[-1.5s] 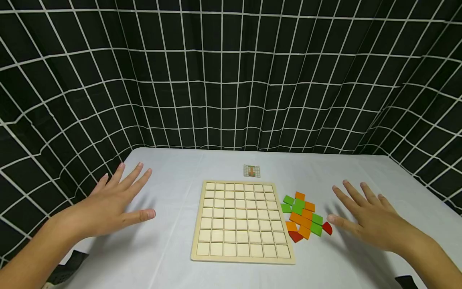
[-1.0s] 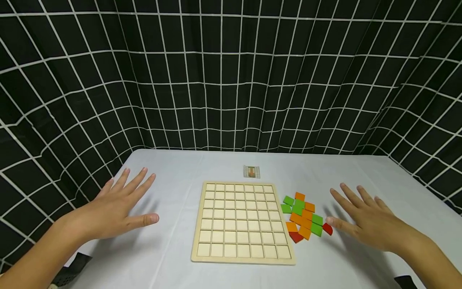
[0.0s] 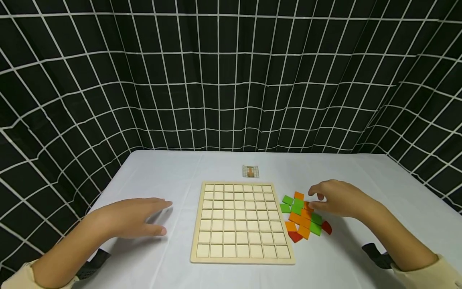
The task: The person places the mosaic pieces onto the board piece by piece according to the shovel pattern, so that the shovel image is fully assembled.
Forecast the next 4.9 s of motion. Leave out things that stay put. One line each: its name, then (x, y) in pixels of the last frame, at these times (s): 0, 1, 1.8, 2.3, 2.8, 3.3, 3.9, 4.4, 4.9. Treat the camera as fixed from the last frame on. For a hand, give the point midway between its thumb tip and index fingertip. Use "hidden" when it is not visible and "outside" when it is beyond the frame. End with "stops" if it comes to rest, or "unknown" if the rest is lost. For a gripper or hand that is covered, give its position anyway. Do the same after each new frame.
green square tile: (288, 200) (287, 199) (286, 198) (286, 196) (284, 185) (276, 183) (260, 181) (254, 182) (246, 183)
left hand: (174, 218) (207, 215) (206, 217) unknown
right hand: (314, 205) (294, 202) (291, 200) (293, 194) (290, 184) (281, 180) (267, 180) (260, 180) (253, 179)

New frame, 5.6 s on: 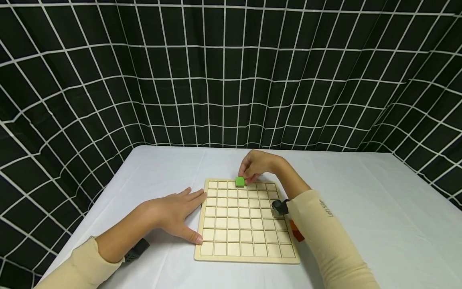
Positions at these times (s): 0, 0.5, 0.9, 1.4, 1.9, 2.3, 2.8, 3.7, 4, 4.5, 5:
green square tile: (290, 207) (290, 207) (290, 207) (290, 207) (290, 207) (290, 207) (290, 207) (290, 207) (287, 206) (286, 201) (284, 195)
right hand: (247, 178) (243, 179) (240, 179) (239, 180) (240, 181) (240, 182) (238, 182) (293, 195) (294, 207) (290, 203) (289, 196)

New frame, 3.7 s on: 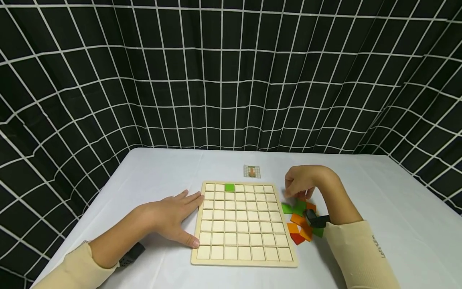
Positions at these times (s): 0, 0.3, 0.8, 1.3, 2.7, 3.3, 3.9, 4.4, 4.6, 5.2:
green square tile: (287, 209) (285, 208) (283, 203) (281, 197) (266, 190) (256, 188) (249, 187) (246, 187) (241, 189) (240, 188)
right hand: (290, 197) (291, 209) (288, 205) (287, 198) (271, 187) (262, 186) (257, 185) (254, 185) (252, 186) (248, 187)

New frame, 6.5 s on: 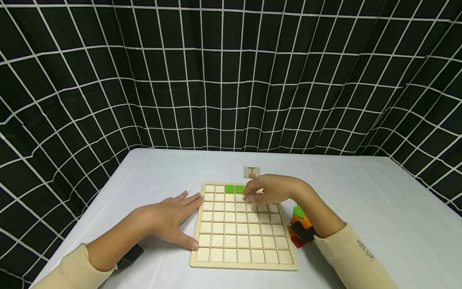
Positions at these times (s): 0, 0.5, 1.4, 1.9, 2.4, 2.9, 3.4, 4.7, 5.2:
green square tile: hidden hidden (317, 206) (314, 207) (305, 200) (297, 196) (286, 193) (260, 189) (253, 188)
right hand: (253, 200) (291, 208) (315, 213) (318, 207) (310, 201) (302, 197) (291, 193) (266, 188) (260, 186)

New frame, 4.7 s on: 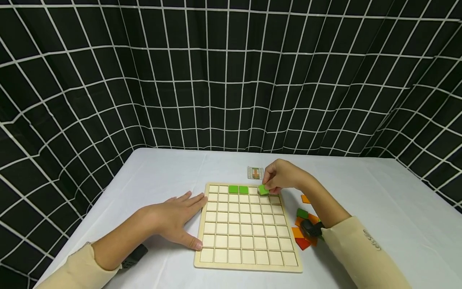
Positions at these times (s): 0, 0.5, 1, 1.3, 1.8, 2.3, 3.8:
green square tile: (263, 189) (257, 188) (253, 188) stops
right hand: (270, 188) (264, 187) (261, 186) (262, 188) (261, 190) (267, 190) (314, 203)

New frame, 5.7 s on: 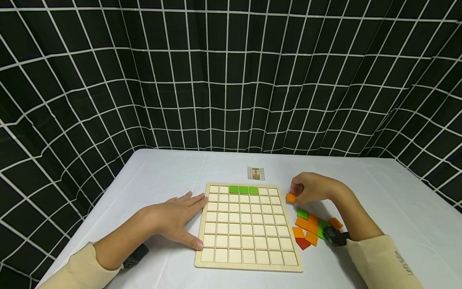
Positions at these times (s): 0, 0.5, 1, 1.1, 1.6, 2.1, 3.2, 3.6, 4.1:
orange square tile: (291, 197) (283, 197) (274, 197) (272, 196) (263, 197) (254, 196) (243, 198) stops
right hand: (298, 202) (290, 200) (283, 200) (281, 200) (272, 199) (264, 198) (253, 200) stops

